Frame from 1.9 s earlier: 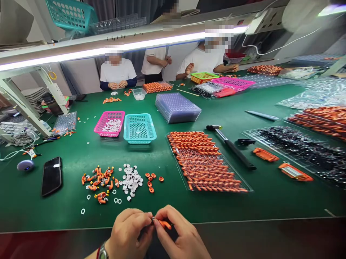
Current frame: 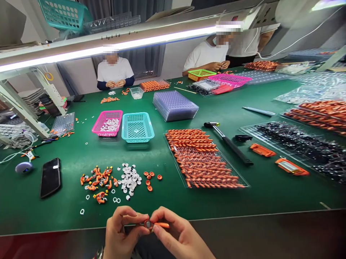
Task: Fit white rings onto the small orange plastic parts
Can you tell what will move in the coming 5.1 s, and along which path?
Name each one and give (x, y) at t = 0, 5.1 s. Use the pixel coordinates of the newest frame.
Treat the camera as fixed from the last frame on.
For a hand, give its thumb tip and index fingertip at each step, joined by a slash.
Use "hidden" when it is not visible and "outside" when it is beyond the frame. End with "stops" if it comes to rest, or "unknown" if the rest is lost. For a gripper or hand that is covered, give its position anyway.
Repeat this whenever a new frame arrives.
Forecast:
left hand: (147, 228)/(136, 217) (154, 229)/(153, 230)
right hand: (151, 223)/(151, 228) (161, 223)/(157, 221)

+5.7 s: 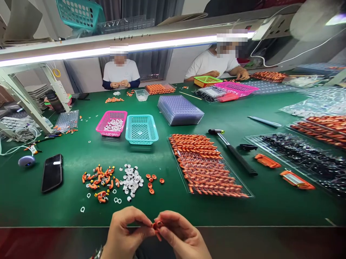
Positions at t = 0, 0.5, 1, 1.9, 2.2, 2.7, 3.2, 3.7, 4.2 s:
white ring: (116, 199) (112, 206) (108, 215) stops
left hand: (155, 229)/(153, 229) (153, 227)/(150, 227) (149, 224)/(151, 227) (148, 227)/(153, 229) (148, 229)/(152, 229) (156, 235)/(152, 232) (156, 236)/(150, 230) (158, 233)/(158, 226) (146, 229)/(153, 229)
right hand: (161, 231)/(161, 216) (154, 238)/(150, 223) unknown

